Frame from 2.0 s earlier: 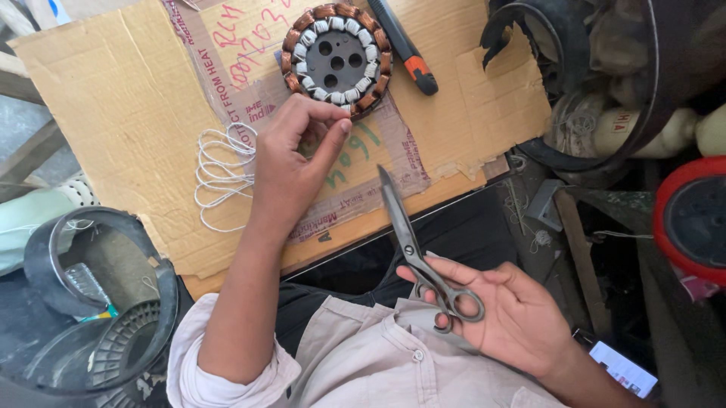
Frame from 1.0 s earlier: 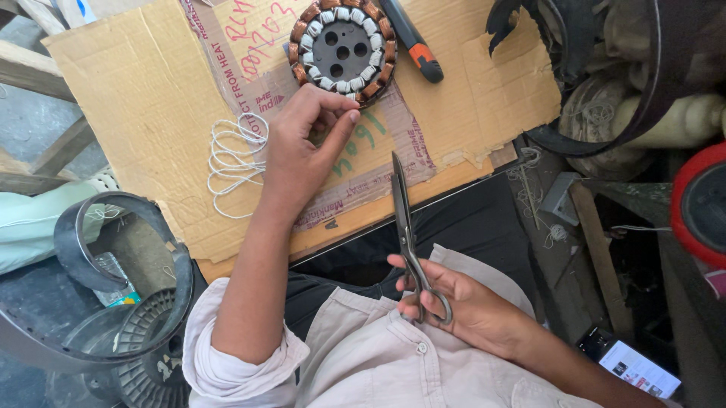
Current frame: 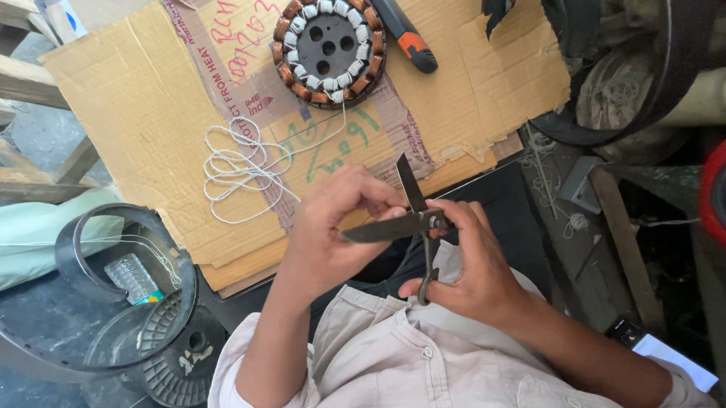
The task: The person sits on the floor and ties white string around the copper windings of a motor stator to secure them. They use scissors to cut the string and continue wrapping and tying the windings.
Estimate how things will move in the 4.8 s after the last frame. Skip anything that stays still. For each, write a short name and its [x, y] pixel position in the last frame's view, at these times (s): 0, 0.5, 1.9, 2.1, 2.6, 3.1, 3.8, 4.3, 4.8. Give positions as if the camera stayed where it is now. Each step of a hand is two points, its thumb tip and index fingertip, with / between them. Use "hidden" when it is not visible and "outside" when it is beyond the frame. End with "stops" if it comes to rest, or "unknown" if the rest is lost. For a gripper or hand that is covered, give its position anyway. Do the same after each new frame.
metal scissors: [424, 224] [426, 230] [424, 231] [423, 230] [479, 232] [579, 271] [583, 267] [400, 181] outside
white string: [250, 170] [250, 169] [246, 172] [247, 171] [266, 190] [316, 201] [304, 197] [229, 170] [210, 165]
left hand: [402, 216]/[394, 205] [405, 237]/[400, 216] [406, 232]/[401, 217] [407, 229]/[400, 215] [460, 233]/[468, 213] [592, 264]/[593, 251] [546, 253]/[546, 248] [295, 164]/[291, 163] [288, 164]/[282, 163]
right hand: [401, 294]/[433, 200] [405, 293]/[433, 205] [407, 287]/[430, 203] [407, 290]/[429, 202] [446, 292]/[484, 209] [524, 307]/[591, 258] [523, 317]/[571, 252] [414, 256]/[416, 192] outside

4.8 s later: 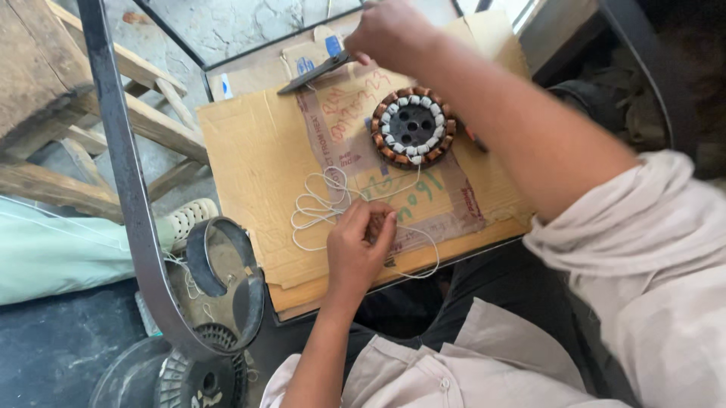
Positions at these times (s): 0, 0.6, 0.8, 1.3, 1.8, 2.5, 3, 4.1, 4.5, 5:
metal scissors: [335, 63] [371, 62] stops
orange and black utility knife: [473, 135] [464, 95] [464, 65] [461, 52] stops
white string: [332, 209] [338, 207] [338, 206] [337, 200] [397, 207] [390, 209] [384, 213] [343, 208] stops
left hand: [392, 215]/[387, 213] [393, 215]/[389, 214] [395, 215]/[390, 214] [407, 200]/[405, 191] [441, 148]/[419, 139] [418, 135]/[401, 123] [437, 148]/[423, 123] [441, 146]/[442, 137] [437, 144]/[438, 136] [435, 139]/[437, 121]
right hand: [365, 54]/[360, 59] [488, 114]/[482, 96] [489, 78]/[489, 64] [470, 76]/[472, 73] [448, 143]/[441, 125] [437, 140]/[443, 127] [446, 140]/[444, 137] [442, 153]/[441, 143] [436, 161]/[442, 144] [434, 158]/[439, 148]

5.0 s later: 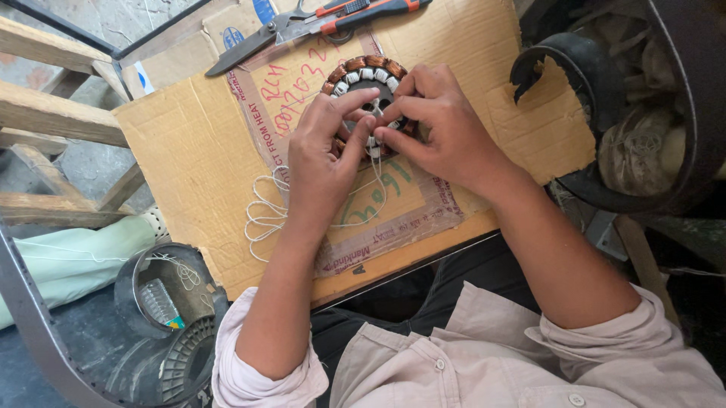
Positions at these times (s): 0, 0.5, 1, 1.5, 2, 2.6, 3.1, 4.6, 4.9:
left hand: [373, 118]/[372, 95] [372, 125]/[375, 116] [376, 127]/[379, 120] [386, 150]/[366, 113] [371, 168]/[344, 131] [363, 180]/[345, 152] [363, 180]/[344, 151] [363, 186]/[350, 133] [363, 185]/[349, 133]
right hand: [381, 138]/[385, 126] [388, 128]/[386, 112] [386, 139]/[387, 117] [386, 140]/[386, 126] [387, 135]/[387, 120] [386, 141]/[386, 125] [387, 140]/[379, 122] [378, 148]/[378, 136] [379, 155]/[371, 138]

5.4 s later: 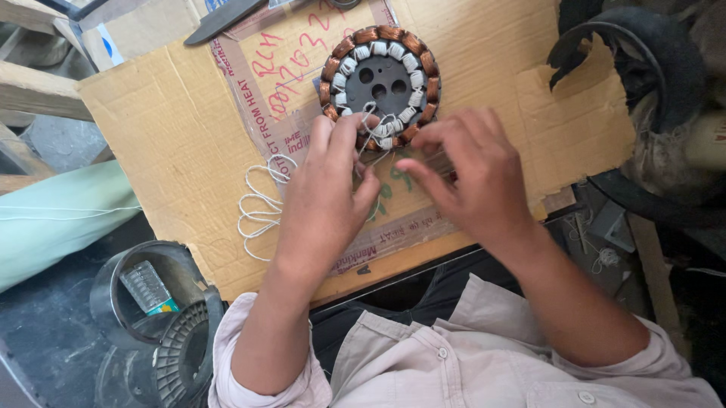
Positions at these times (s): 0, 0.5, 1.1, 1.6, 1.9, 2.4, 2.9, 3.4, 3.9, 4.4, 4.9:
white string: [265, 205] [266, 213] [359, 207] [397, 222] [397, 225] [390, 251] [398, 241] [393, 239] [396, 260] [404, 260] [391, 263]
left hand: [367, 173]/[366, 120] [371, 175]/[379, 128] [381, 155]/[383, 145] [395, 195]/[415, 151] [354, 212]/[402, 136] [338, 228]/[394, 133] [339, 233]/[390, 123] [348, 223]/[393, 120] [345, 225]/[394, 122] [339, 221]/[391, 115] [325, 225]/[383, 114]
right hand: [400, 160]/[426, 145] [404, 164]/[421, 176] [418, 230]/[439, 242] [420, 344]/[441, 325] [392, 187]/[402, 181] [414, 357]/[416, 335] [395, 201]/[402, 195] [386, 183]/[396, 175] [410, 211]/[420, 203] [430, 316]/[428, 308] [406, 283]/[408, 277]

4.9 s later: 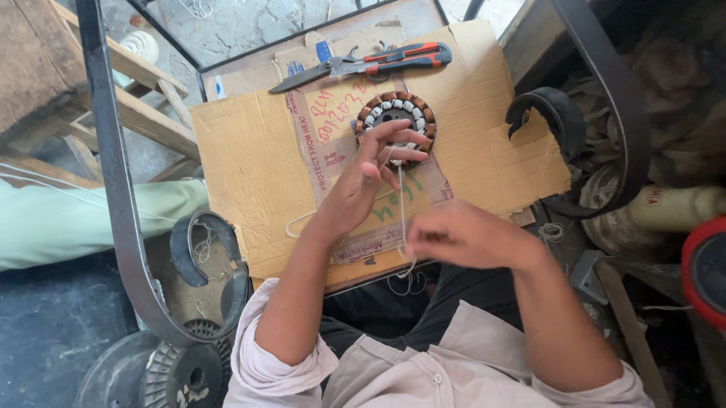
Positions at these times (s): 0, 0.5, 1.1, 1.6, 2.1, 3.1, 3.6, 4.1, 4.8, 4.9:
white string: [404, 227] [410, 225] [420, 225] [421, 225] [409, 225] [441, 232] [442, 245] [418, 268] stops
left hand: [368, 168]/[404, 122] [369, 168]/[407, 124] [374, 168]/[408, 123] [373, 169]/[410, 122] [380, 173]/[406, 118] [410, 179]/[409, 122] [412, 176]/[411, 121] [409, 168]/[412, 130] [403, 170]/[407, 134] [402, 169]/[406, 135]
right hand: [413, 254]/[414, 254] [410, 200]/[421, 199] [405, 191]/[416, 187] [416, 195]/[438, 189] [409, 239]/[421, 232] [448, 275]/[468, 277] [408, 190]/[420, 184] [401, 213]/[411, 209] stops

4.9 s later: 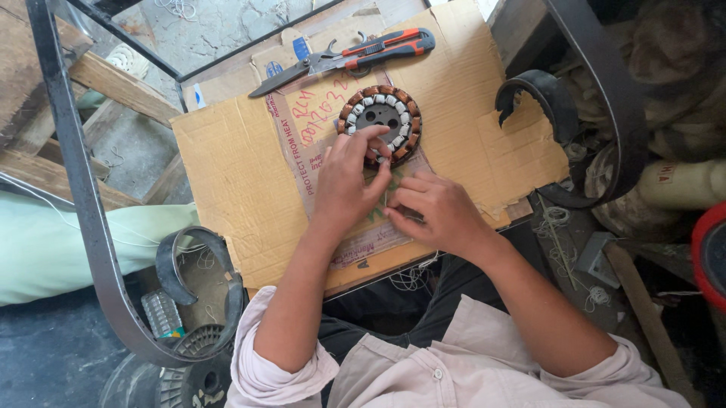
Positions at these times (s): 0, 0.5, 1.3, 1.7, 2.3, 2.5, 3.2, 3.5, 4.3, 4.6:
white string: [411, 269] [394, 216] [382, 165] [355, 183] [351, 184] [336, 193] [334, 187] [346, 188] [342, 190] [323, 173]
left hand: [385, 165]/[385, 130] [384, 165]/[385, 134] [336, 209]/[331, 220] [308, 212]/[298, 198] [321, 96]/[327, 107] [262, 90]/[264, 111] [274, 87]/[280, 105] [364, 104]/[353, 100] [371, 116]/[360, 102] [239, 104]/[241, 101]
right hand: [390, 214]/[398, 210] [396, 220]/[407, 215] [457, 96]/[448, 120] [377, 72]/[370, 88] [371, 93]/[382, 116] [395, 72]/[404, 101] [404, 55]/[403, 85] [382, 80]/[379, 104] [380, 81]/[377, 103] [388, 72]/[389, 96]

